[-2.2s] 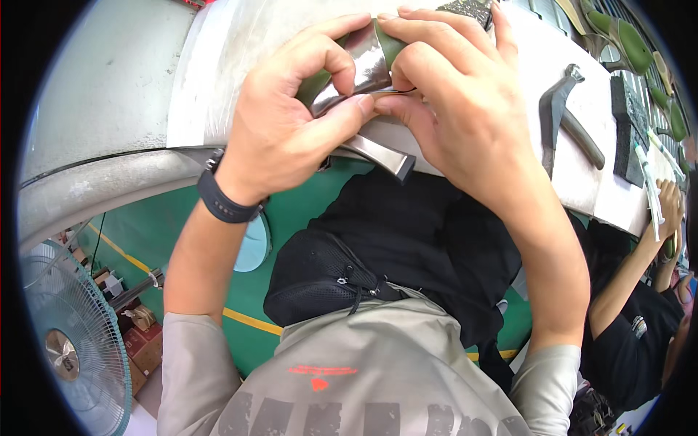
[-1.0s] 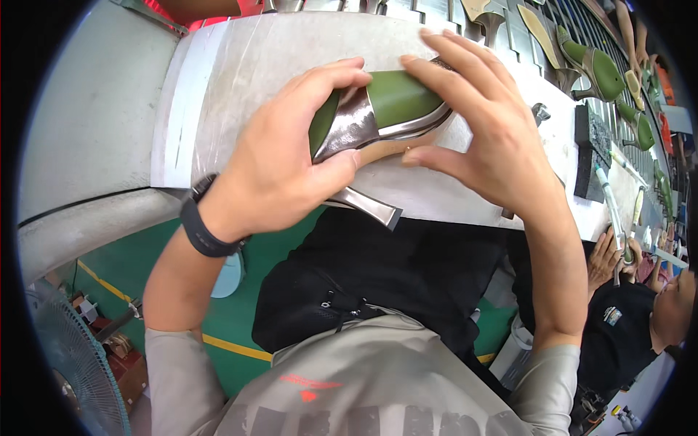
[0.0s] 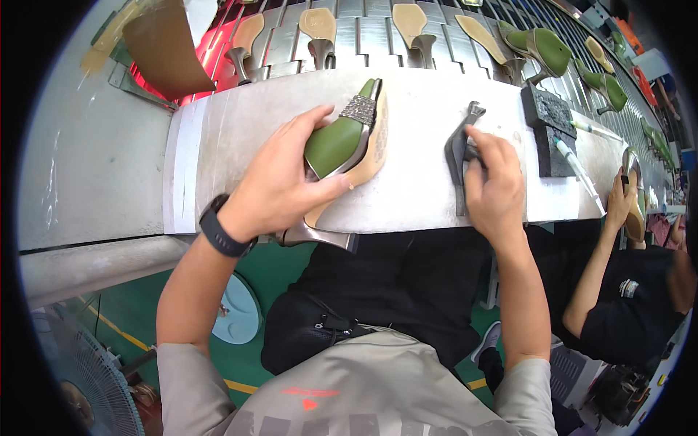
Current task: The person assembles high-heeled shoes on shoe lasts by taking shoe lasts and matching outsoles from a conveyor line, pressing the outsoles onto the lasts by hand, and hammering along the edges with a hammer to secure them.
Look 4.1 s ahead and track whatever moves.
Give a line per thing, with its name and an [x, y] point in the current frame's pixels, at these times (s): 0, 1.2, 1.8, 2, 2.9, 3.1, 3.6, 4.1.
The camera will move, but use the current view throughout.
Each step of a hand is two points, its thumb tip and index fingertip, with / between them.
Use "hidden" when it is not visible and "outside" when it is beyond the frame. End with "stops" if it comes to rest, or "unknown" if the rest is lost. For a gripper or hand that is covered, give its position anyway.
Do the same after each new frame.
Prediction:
green high-heeled shoe on last with silver heel: [338, 153] [349, 151] [362, 160] [366, 154] [360, 153] [352, 155] [351, 152] [283, 143]
dark cobbler's hammer: [460, 153] [340, 228] [435, 200] [435, 171] [426, 123] [408, 170] [450, 108] [484, 160]
left hand: [341, 176]/[326, 107] [340, 144]/[346, 121] [374, 183]/[375, 91] [372, 184]/[376, 92] [356, 199]/[359, 100] [360, 190]/[356, 94] [362, 186]/[351, 96] [337, 152]/[327, 47]
right hand: [474, 161]/[472, 126] [324, 233]/[326, 201] [397, 192]/[410, 159] [408, 183]/[413, 150] [391, 160]/[388, 129] [380, 197]/[380, 151] [418, 97]/[414, 95] [442, 136]/[435, 110]

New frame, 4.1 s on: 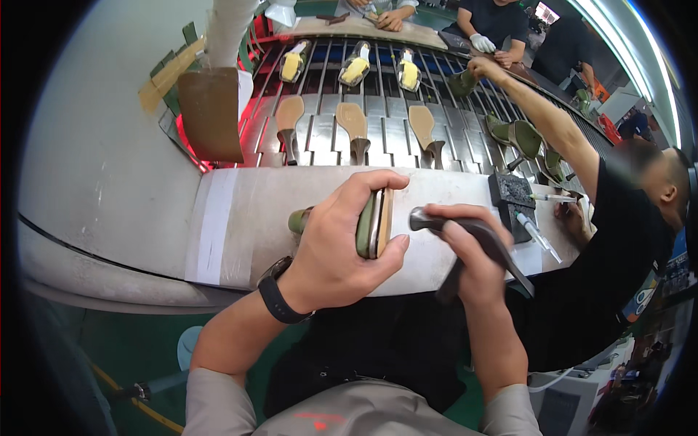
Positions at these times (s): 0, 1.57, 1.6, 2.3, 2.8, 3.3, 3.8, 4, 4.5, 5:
green high-heeled shoe on last with silver heel: [369, 227] [322, 250] [321, 250] [322, 253] [322, 251] [328, 262] [335, 258] [331, 259] [331, 260] [351, 264]
dark cobbler's hammer: [471, 238] [414, 275] [413, 273] [410, 310] [415, 306] [394, 218] [393, 202] [380, 202] [375, 201] [444, 236]
left hand: [397, 235]/[400, 177] [357, 289]/[344, 271] [360, 293]/[345, 272] [354, 282]/[351, 270] [357, 289]/[349, 274] [363, 297]/[360, 286] [341, 286]/[336, 236] [341, 286]/[321, 210] [341, 275]/[320, 209] [354, 294]/[370, 237]
right hand: [448, 227]/[443, 211] [407, 268]/[391, 258] [407, 268]/[392, 258] [385, 322]/[382, 296] [399, 319]/[398, 291] [372, 226]/[373, 232] [399, 161]/[383, 175] [378, 164]/[369, 181] [367, 158]/[365, 178] [463, 201]/[441, 211]

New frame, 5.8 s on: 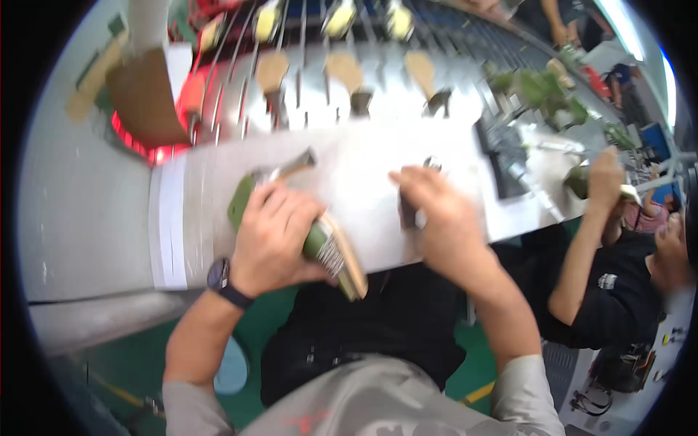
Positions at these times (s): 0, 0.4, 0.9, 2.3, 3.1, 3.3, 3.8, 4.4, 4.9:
green high-heeled shoe on last with silver heel: [311, 231] [263, 170] [333, 125] [485, 73] stops
dark cobbler's hammer: [412, 202] [414, 187] stops
green shoe last with rhinestone upper and glued bottom: [399, 20] [399, 20] [399, 20] [403, 6] [276, 115] [254, 123] [217, 150] [240, 360] [218, 305]
tan outsole with silver high heel: [425, 82] [425, 82] [425, 82] [425, 82] [425, 82] [436, 80] [402, 82] [305, 167] [305, 167]
left hand: [330, 261]/[321, 203] [195, 146]/[273, 119] [295, 109]/[333, 113] [365, 211]/[359, 193] [283, 152]/[257, 100] [268, 158]/[238, 104] [227, 161]/[224, 130] [218, 386]/[251, 323] [227, 315]/[223, 265]
right hand: [420, 205]/[403, 183] [405, 232]/[420, 191] [344, 179]/[374, 130] [403, 26]/[419, 15] [379, 66]/[399, 54] [438, 95]/[446, 88] [403, 90]/[397, 86] [286, 298]/[279, 256] [259, 289]/[263, 282]

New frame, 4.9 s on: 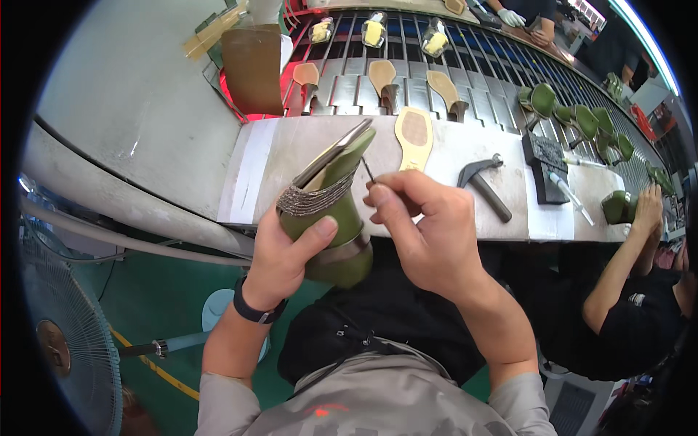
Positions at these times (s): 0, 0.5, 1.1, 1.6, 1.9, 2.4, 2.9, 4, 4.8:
green shoe last with rhinestone upper and glued bottom: [327, 207] [312, 128] [309, 143] [322, 142] [322, 144] [311, 140] [300, 134] [283, 129] [377, 137]
tan outsole with silver high heel: [413, 142] [413, 142] [413, 142] [413, 142] [413, 142] [413, 142] [413, 142] [441, 217] [454, 105]
left hand: [335, 215]/[335, 183] [316, 121]/[300, 69] [315, 105]/[307, 97] [321, 107]/[331, 97] [323, 112]/[331, 100] [309, 106]/[318, 96] [271, 81]/[307, 81] [244, 81]/[283, 71] [357, 80]/[383, 72]
right hand: [379, 189]/[380, 190] [344, 129]/[348, 133] [360, 151]/[362, 139] [374, 152]/[379, 139] [376, 152]/[376, 139] [369, 174]/[353, 138] [437, 116]/[420, 119] [446, 274]/[450, 257] [418, 121]/[414, 108]

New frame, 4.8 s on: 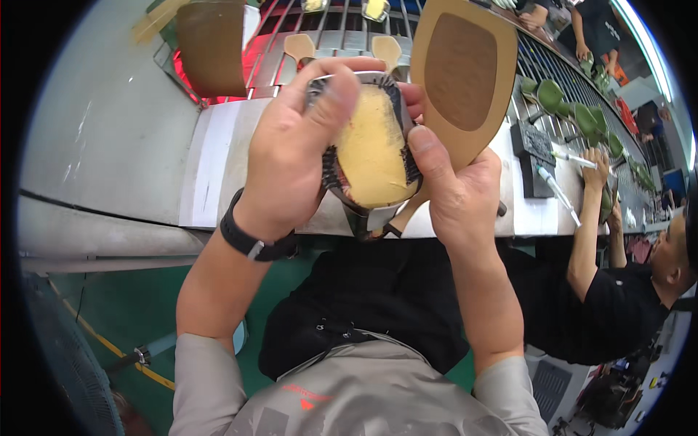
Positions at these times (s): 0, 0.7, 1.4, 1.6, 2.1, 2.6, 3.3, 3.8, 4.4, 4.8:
green shoe last with rhinestone upper and glued bottom: [369, 147] [325, 168] [353, 171] [365, 176] [326, 193] [353, 153] [387, 142] [355, 177] [315, 223] [339, 226]
tan outsole with silver high heel: [458, 104] [378, 227] [376, 240] [380, 242] [364, 251] [385, 131] [421, 133] [334, 173] [287, 272] [317, 268]
left hand: [348, 72]/[378, 60] [295, 96]/[400, 122] [299, 120]/[411, 156] [317, 126]/[414, 162] [361, 185]/[390, 183] [331, 11]/[399, 52] [432, 149]/[417, 89] [341, 250]/[335, 110] [317, 319]/[282, 200] [346, 317]/[359, 191]
right hand: [419, 126]/[411, 104] [405, 239]/[370, 242] [401, 246]/[368, 267] [400, 248]/[369, 269] [368, 274]/[354, 291] [404, 184]/[382, 181] [433, 168]/[411, 167] [385, 214]/[381, 218] [337, 263]/[368, 258] [384, 264]/[389, 193]

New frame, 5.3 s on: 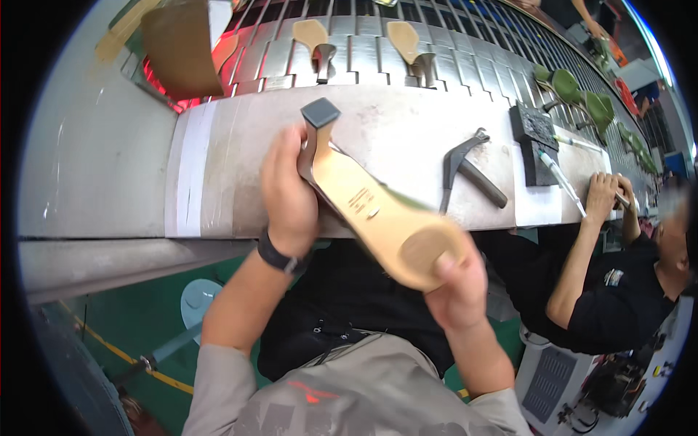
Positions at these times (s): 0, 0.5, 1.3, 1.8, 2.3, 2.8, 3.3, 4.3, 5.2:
green shoe last with rhinestone upper and glued bottom: [365, 196] [324, 173] [313, 181] [333, 186] [346, 183] [347, 184] [342, 183] [336, 180] [348, 150]
tan outsole with silver high heel: [376, 207] [348, 209] [331, 203] [358, 176] [370, 171] [372, 171] [363, 166] [352, 159] [344, 196]
left hand: [288, 132]/[324, 128] [287, 114]/[347, 133] [267, 134]/[348, 149] [343, 68]/[362, 93] [354, 85]/[371, 97] [347, 73]/[372, 98] [340, 74]/[365, 97] [315, 107]/[317, 91] [367, 162]/[369, 116]
right hand: [442, 249]/[429, 217] [363, 222]/[354, 204] [355, 212]/[338, 183] [345, 129]/[347, 102] [340, 138]/[372, 147] [351, 148]/[357, 147] [342, 165]/[351, 146] [329, 166]/[351, 127] [360, 191]/[365, 161]

